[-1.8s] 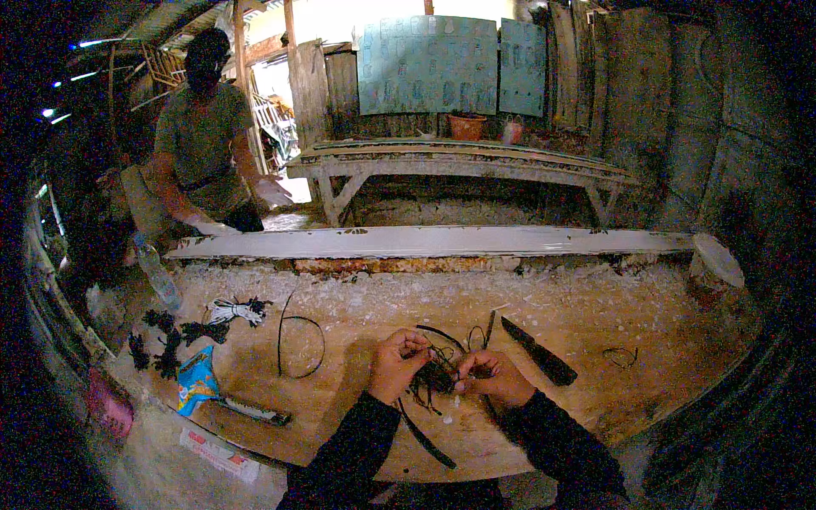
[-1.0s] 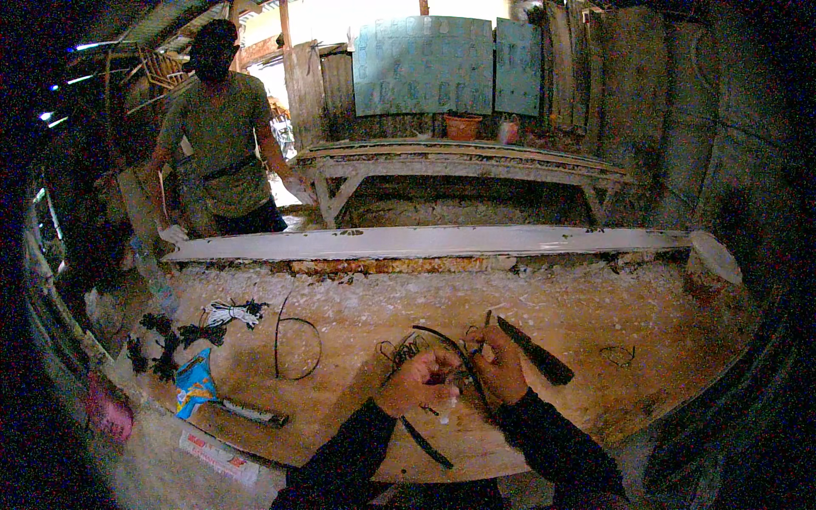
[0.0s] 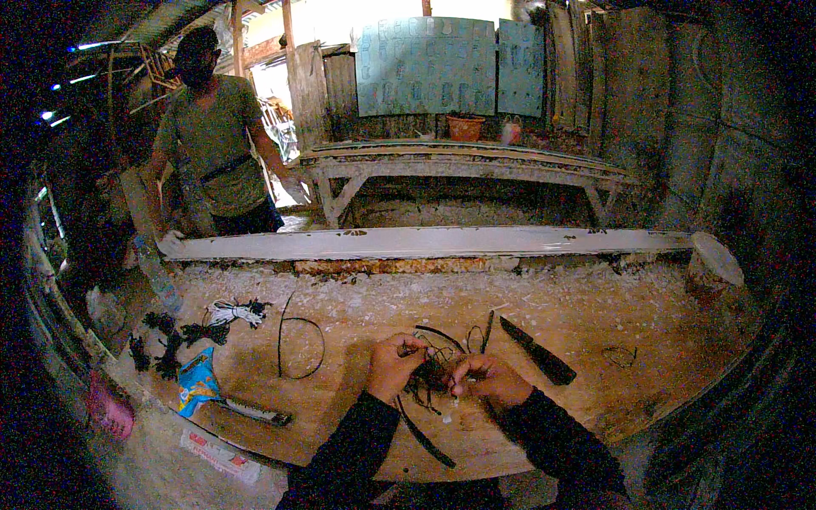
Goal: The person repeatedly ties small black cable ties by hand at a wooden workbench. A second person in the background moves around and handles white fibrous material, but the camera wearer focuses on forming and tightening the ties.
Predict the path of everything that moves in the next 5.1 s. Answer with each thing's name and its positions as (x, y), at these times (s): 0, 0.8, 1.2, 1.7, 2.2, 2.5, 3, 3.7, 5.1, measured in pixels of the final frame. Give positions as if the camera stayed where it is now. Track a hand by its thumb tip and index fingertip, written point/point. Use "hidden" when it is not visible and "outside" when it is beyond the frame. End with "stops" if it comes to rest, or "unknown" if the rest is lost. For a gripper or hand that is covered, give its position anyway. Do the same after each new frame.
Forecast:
small knotted thin black tie: (436, 362) (462, 365) (452, 357) (451, 359) (432, 361) (437, 361) (455, 368) (456, 353) (472, 370)
left hand: (425, 351)/(424, 347) (454, 383)/(448, 383) (441, 362)/(430, 367) (440, 361)/(430, 366) (425, 348)/(421, 344) (430, 354)/(426, 352) (449, 369)/(442, 367) (440, 356)/(432, 354) (465, 406)/(465, 402)
right hand: (455, 394)/(455, 388) (475, 349)/(472, 342) (469, 355)/(473, 349) (465, 359)/(475, 358) (455, 392)/(444, 388) (458, 394)/(456, 387) (464, 378)/(474, 366) (470, 356)/(472, 350) (477, 351)/(474, 345)

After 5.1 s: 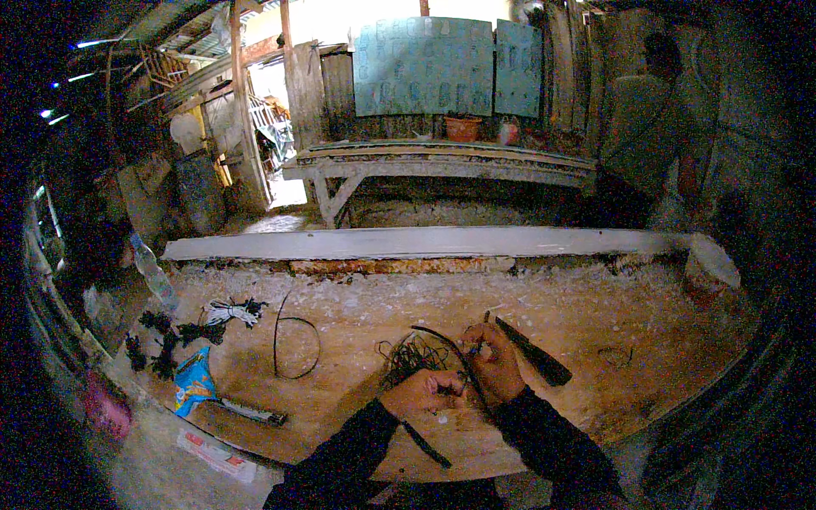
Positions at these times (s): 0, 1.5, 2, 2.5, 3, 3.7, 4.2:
small knotted thin black tie: (467, 370) (395, 343) (395, 341) (390, 347) (389, 347) (404, 343) (403, 345)
left hand: (459, 406)/(460, 402) (402, 342)/(401, 335) (401, 345)/(400, 338) (396, 346)/(394, 341) (396, 343)/(392, 341) (408, 343)/(406, 336) (407, 343)/(406, 335)
right hand: (471, 350)/(468, 344) (443, 370)/(449, 362) (433, 385)/(447, 383) (427, 388)/(441, 385) (425, 394)/(438, 393) (462, 356)/(471, 354) (478, 355)/(481, 350)

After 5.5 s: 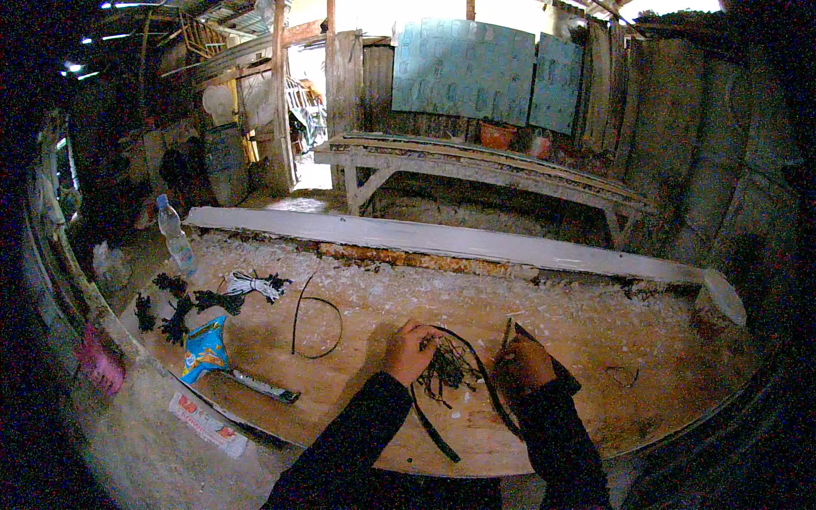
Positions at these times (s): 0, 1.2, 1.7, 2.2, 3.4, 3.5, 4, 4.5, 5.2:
flat black tie strip: (506, 335) (463, 337) (474, 322) (486, 314) (479, 314) (480, 319) (473, 322) (446, 319) (439, 312)
small knotted thin black tie: (428, 340) (424, 334) (416, 325) (410, 334) (462, 361) (462, 363) (466, 363) (461, 361) (458, 354)
left hand: (436, 340)/(437, 335) (435, 338)/(441, 324) (424, 321)/(428, 319) (424, 329)/(423, 324) (461, 357)/(458, 353) (463, 358)/(460, 355) (461, 361)/(462, 357) (461, 356)/(456, 361) (456, 348)/(450, 355)
right hand: (500, 363)/(502, 358) (489, 349)/(489, 356) (526, 330)/(518, 332) (548, 329)/(545, 303) (472, 364)/(478, 361) (471, 365)/(476, 363) (470, 365)/(475, 361) (468, 364)/(470, 365) (471, 371)/(466, 360)

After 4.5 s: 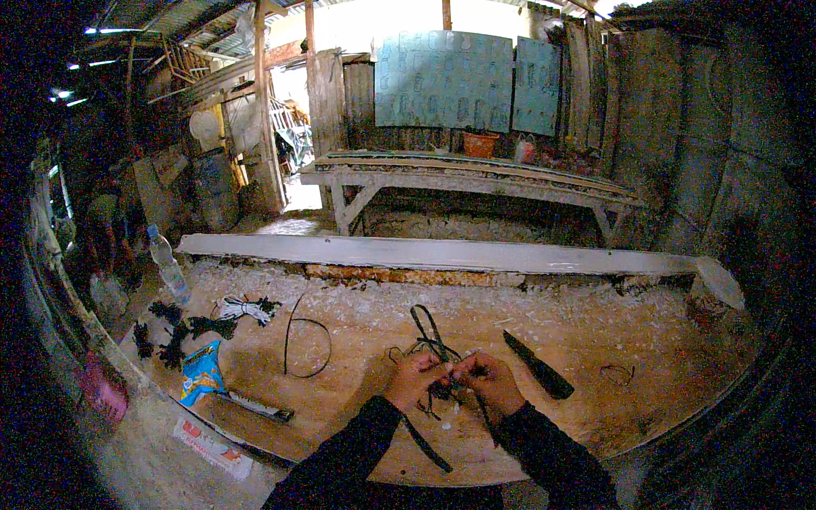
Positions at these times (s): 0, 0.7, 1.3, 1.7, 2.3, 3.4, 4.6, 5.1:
flat black tie strip: (428, 333) (420, 326) (413, 334) (428, 371) (419, 328) (504, 270) (505, 276) (506, 280)
small knotted thin black tie: (450, 372) (446, 365) (451, 371) (463, 371) (480, 313) (456, 300) (468, 317) (470, 325)
left hand: (450, 367)/(446, 372) (444, 359)/(439, 367) (447, 365)/(442, 363) (458, 374)/(456, 370) (476, 326)/(465, 314) (453, 307)/(449, 291) (456, 329)/(448, 303) (461, 339)/(461, 317)
right hand: (455, 375)/(459, 375) (460, 382)/(453, 371) (456, 377)/(457, 370) (470, 358)/(471, 360) (489, 315)/(490, 314) (473, 321)/(470, 302) (476, 322)/(484, 310) (479, 338)/(484, 321)

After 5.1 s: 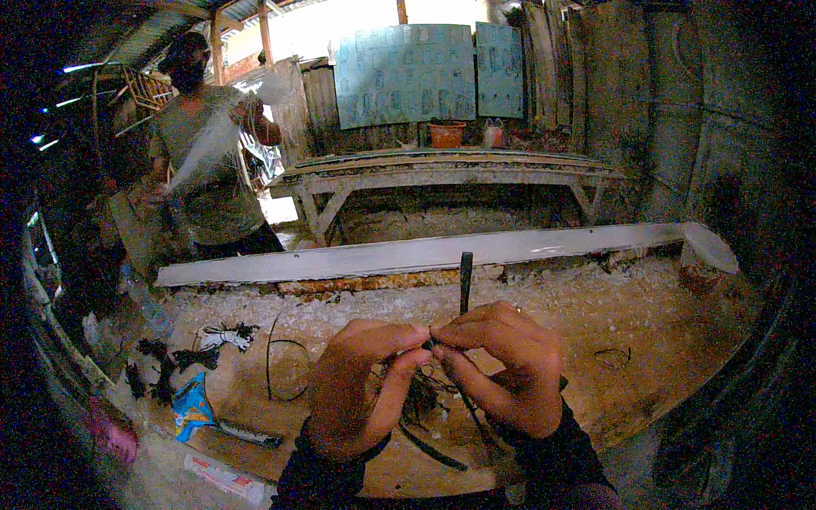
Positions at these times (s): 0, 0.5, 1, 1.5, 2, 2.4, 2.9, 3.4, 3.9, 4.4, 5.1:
flat black tie strip: (465, 287) (465, 290) (436, 332) (424, 324) (428, 321) (424, 308) (425, 307) (418, 311) (412, 320) (423, 332) (412, 377)
small knotted thin black tie: (430, 343) (430, 343) (435, 331) (424, 322) (430, 320) (432, 328) (431, 339) (427, 337) (413, 343) (423, 352) hidden
left hand: (424, 357)/(415, 336) (422, 357)/(416, 326) (426, 338)/(425, 321) (414, 321)/(410, 309) (420, 333)/(415, 315) (424, 339)/(420, 320) (425, 350)/(423, 328) (422, 346)/(415, 331) (399, 332)/(396, 329) (395, 337)/(387, 328) (420, 398)/(419, 381)
right hand: (444, 354)/(444, 337) (442, 358)/(448, 340) (439, 345)/(443, 335) (430, 330)/(424, 322) (438, 328)/(430, 318) (436, 340)/(437, 333) (439, 342)/(449, 330) (433, 347)/(435, 335) (427, 355)/(422, 343) (433, 374)/(445, 346) (434, 392)/(435, 366)

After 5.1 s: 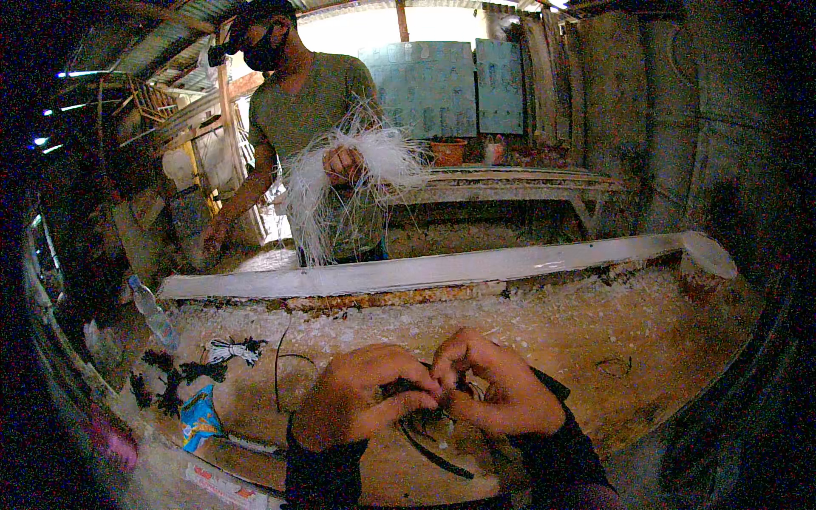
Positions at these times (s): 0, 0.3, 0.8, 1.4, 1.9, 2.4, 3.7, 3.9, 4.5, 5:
flat black tie strip: (421, 388) (465, 416) (469, 434) (460, 343) (414, 345) (425, 344) (435, 376) (445, 398) (405, 356) (410, 385)
left hand: (429, 407)/(427, 392) (423, 447)/(438, 438) (414, 469)/(428, 460) (424, 385)/(420, 320) (383, 330)/(376, 293) (404, 354)/(389, 344) (390, 365)/(399, 366) (426, 425)/(422, 415) (360, 335)/(348, 331) (381, 343)/(375, 335)
right hand: (442, 401)/(442, 377) (459, 450)/(452, 427) (468, 470)/(462, 453) (460, 353)/(474, 288) (459, 377)/(443, 360) (454, 374)/(455, 355) (467, 428)/(474, 419) (461, 363)/(474, 361) (460, 380)/(458, 366) (453, 445)/(446, 430)

